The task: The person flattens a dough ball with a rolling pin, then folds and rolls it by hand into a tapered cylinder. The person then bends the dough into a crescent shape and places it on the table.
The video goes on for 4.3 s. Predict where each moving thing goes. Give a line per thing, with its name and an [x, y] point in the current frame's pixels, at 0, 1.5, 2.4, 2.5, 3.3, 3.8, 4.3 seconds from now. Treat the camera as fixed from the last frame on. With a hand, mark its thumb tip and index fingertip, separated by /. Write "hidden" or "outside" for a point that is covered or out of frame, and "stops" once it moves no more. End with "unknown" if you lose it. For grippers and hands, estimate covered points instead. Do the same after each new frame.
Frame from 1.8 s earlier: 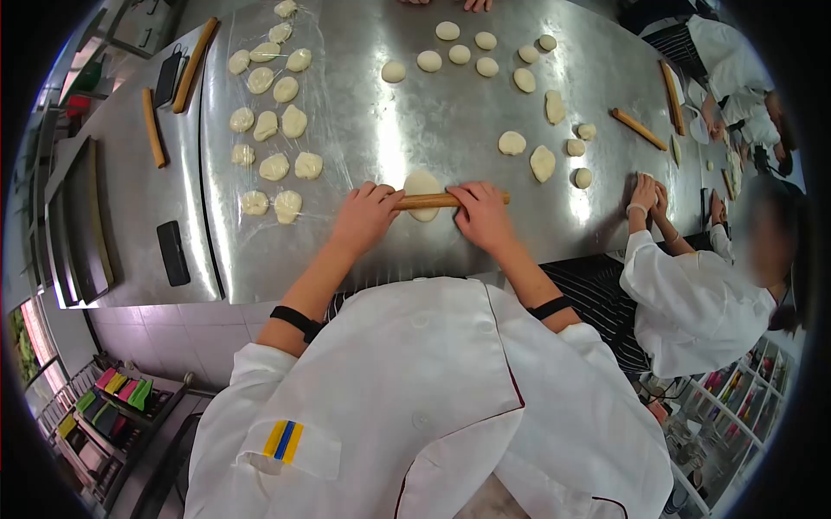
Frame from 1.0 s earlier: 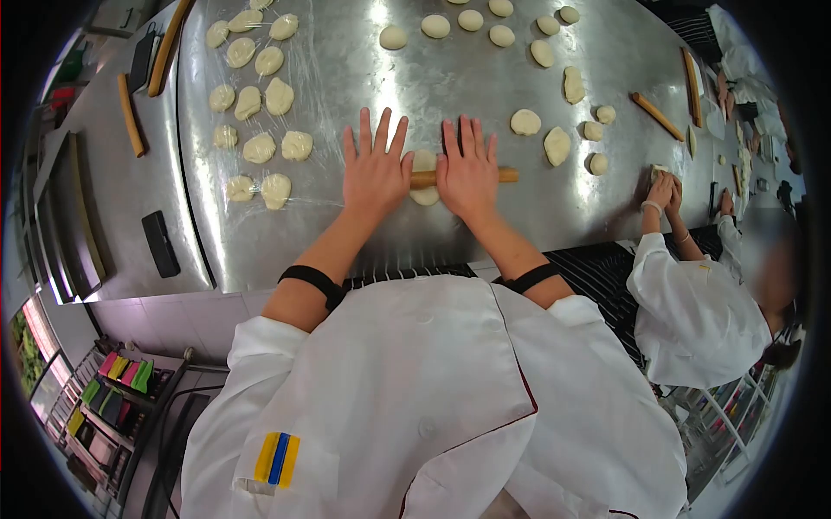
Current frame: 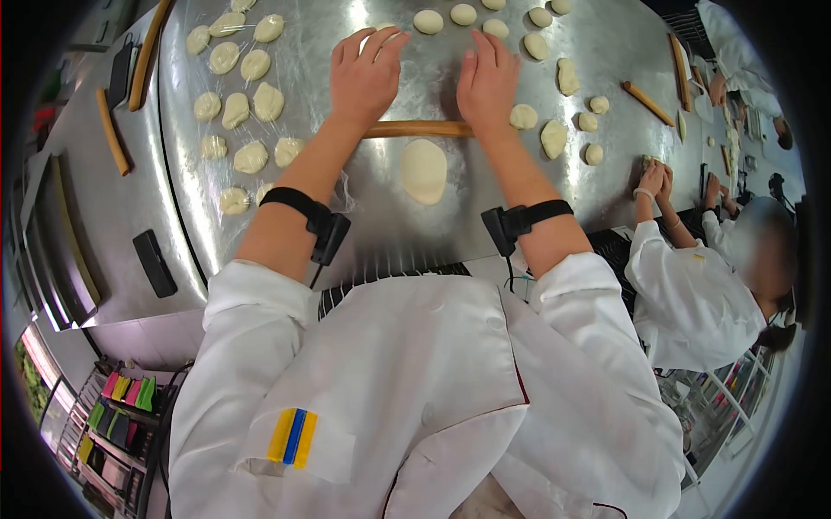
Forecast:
wooden rolling pin: [434, 128] [435, 178] [438, 182] [436, 179] [435, 159] [436, 128] [421, 113]
left hand: [392, 54]/[404, 33] [406, 154]/[401, 122] [412, 183]/[405, 152] [406, 171]/[392, 140] [405, 132]/[393, 98] [403, 79]/[409, 62] [397, 121]/[400, 107]
right hand: [468, 56]/[479, 35] [442, 158]/[444, 132] [447, 181]/[450, 147] [441, 170]/[453, 136] [443, 129]/[456, 95] [445, 73]/[449, 50] [471, 129]/[463, 108]

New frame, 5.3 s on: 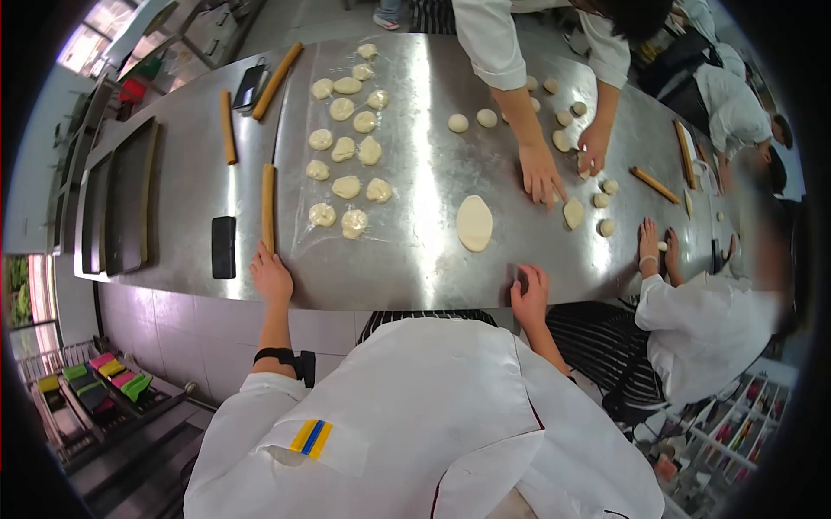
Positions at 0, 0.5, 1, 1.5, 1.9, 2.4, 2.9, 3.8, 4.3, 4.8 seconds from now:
piece of pale dough: [474, 223] [474, 223] [474, 220] [478, 202] [494, 198] [477, 225] [478, 215] stops
left hand: [275, 257]/[259, 242] [270, 256]/[251, 243] [477, 248]/[480, 226] [471, 206]/[472, 195] [497, 190]/[492, 177] [479, 210]/[473, 206] [473, 196]/[470, 184] [459, 265]/[471, 238] stops
right hand: [518, 285]/[521, 267] [480, 255]/[477, 234] [478, 246]/[478, 234] [485, 211]/[485, 199] [505, 193]/[503, 181] [483, 214]/[483, 205] [492, 206]/[492, 195] [488, 271]/[487, 243] stops

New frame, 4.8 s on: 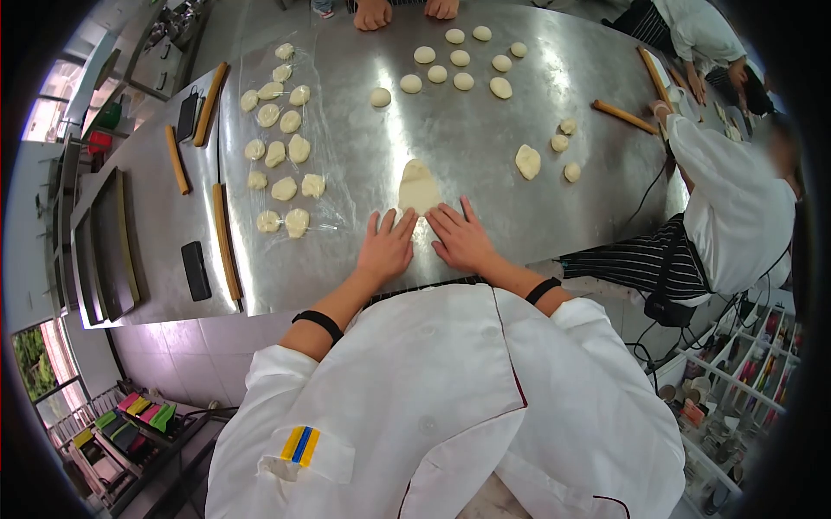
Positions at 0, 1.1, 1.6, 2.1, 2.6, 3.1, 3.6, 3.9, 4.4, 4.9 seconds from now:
piece of pale dough: [418, 188] [418, 189] [425, 194] [421, 200] [426, 205] [422, 205] [422, 205] [418, 216] [424, 222] [422, 202]
left hand: [409, 243]/[413, 215] [411, 177]/[408, 159] [422, 218]/[422, 187] [416, 200]/[419, 186] [421, 237]/[416, 206] [410, 214]/[411, 201] [417, 218]/[411, 176] [425, 222]/[417, 173] [425, 247]/[417, 212] [415, 177]/[414, 153]
right hand: [434, 245]/[429, 215] [419, 176]/[422, 157] [428, 219]/[427, 192] [429, 196]/[429, 185] [430, 237]/[429, 206] [438, 215]/[436, 199] [434, 212]/[432, 182] [414, 204]/[422, 172] [425, 245]/[430, 210] [418, 179]/[422, 153]

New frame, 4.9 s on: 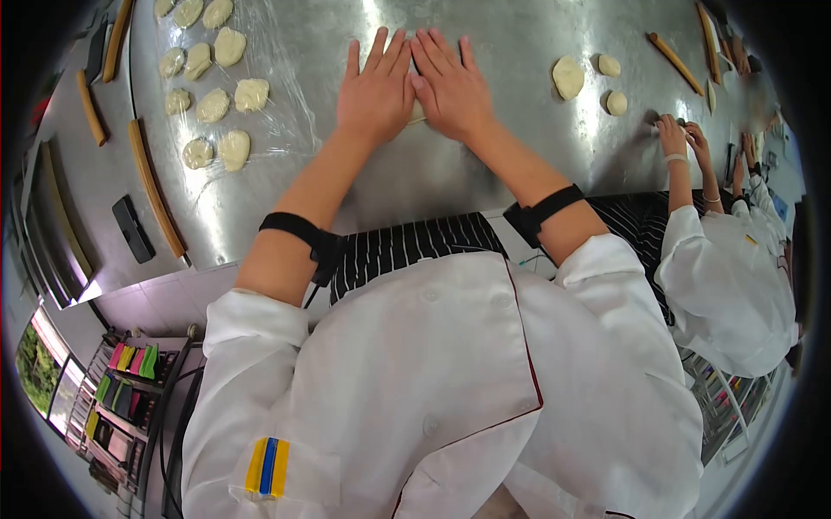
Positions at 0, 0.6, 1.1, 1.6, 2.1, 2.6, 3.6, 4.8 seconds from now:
piece of pale dough: [415, 113] [410, 109] [420, 117] [425, 139] [428, 165] [418, 114] [460, 181] [625, 41]
left hand: [406, 75]/[406, 40] [411, 88]/[405, 39] [425, 116]/[418, 66] [425, 150]/[420, 102] [430, 174]/[426, 125] [343, 63]/[350, 41] [462, 214]/[479, 166] unknown
right hand: [412, 78]/[420, 41] [405, 89]/[423, 43] [412, 121]/[424, 73] [416, 158]/[426, 106] [419, 177]/[428, 123] [497, 73]/[480, 52] [491, 198]/[483, 168] [630, 108]/[636, 64]

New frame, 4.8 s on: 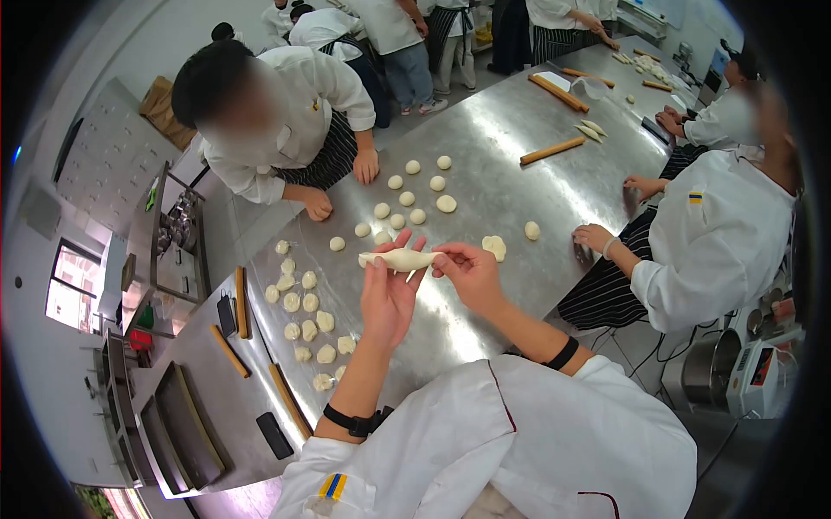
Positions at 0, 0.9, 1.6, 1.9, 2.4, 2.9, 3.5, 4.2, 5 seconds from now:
piece of pale dough: [401, 261] [397, 272] [383, 282] [394, 284] [429, 305] [447, 329] [445, 328] [452, 333] [445, 329]
left hand: [377, 259]/[391, 239] [354, 257]/[374, 254] [322, 258]/[351, 250] [334, 266]/[365, 251] [415, 312]/[416, 300] [423, 350]/[417, 336] [438, 346]/[425, 324] [463, 342]/[434, 312] [459, 333]/[425, 298]
right hand: [435, 264]/[432, 247] [431, 284]/[426, 272] [407, 302]/[400, 278] [413, 298]/[408, 278] [446, 309]/[440, 297] [472, 323]/[464, 308] [466, 327]/[458, 307] [452, 333]/[448, 304] [446, 322]/[440, 293]

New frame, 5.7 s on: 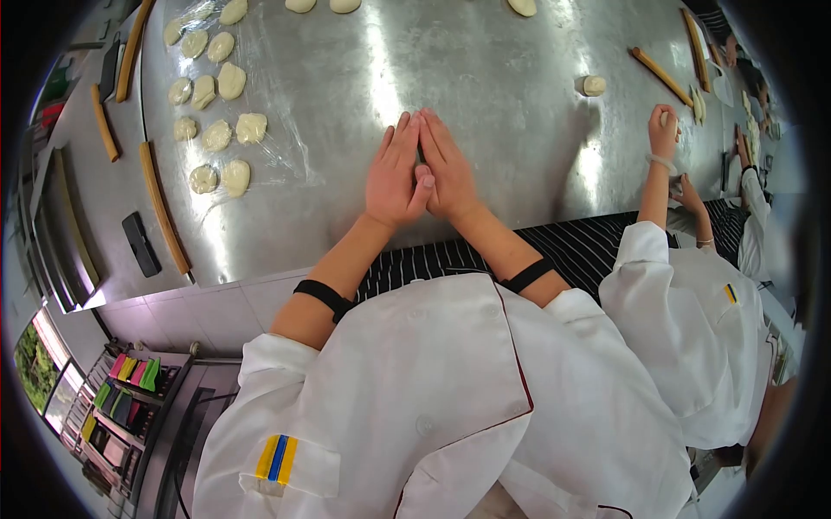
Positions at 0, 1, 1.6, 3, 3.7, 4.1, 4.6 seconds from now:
piece of pale dough: hidden hidden [420, 163] [423, 104] [449, 159] [447, 146] [448, 154]
left hand: [433, 172]/[420, 118] [437, 153]/[412, 101] [361, 170]/[351, 145] [413, 53]/[470, 66] [474, 200]/[484, 175] [453, 178]/[460, 149] [450, 179]/[451, 153]
right hand: [417, 161]/[418, 118] [412, 144]/[422, 101] [470, 163]/[478, 129] [460, 101]/[475, 46] [466, 141]/[424, 120] [469, 139]/[448, 119] [482, 151]/[476, 134]

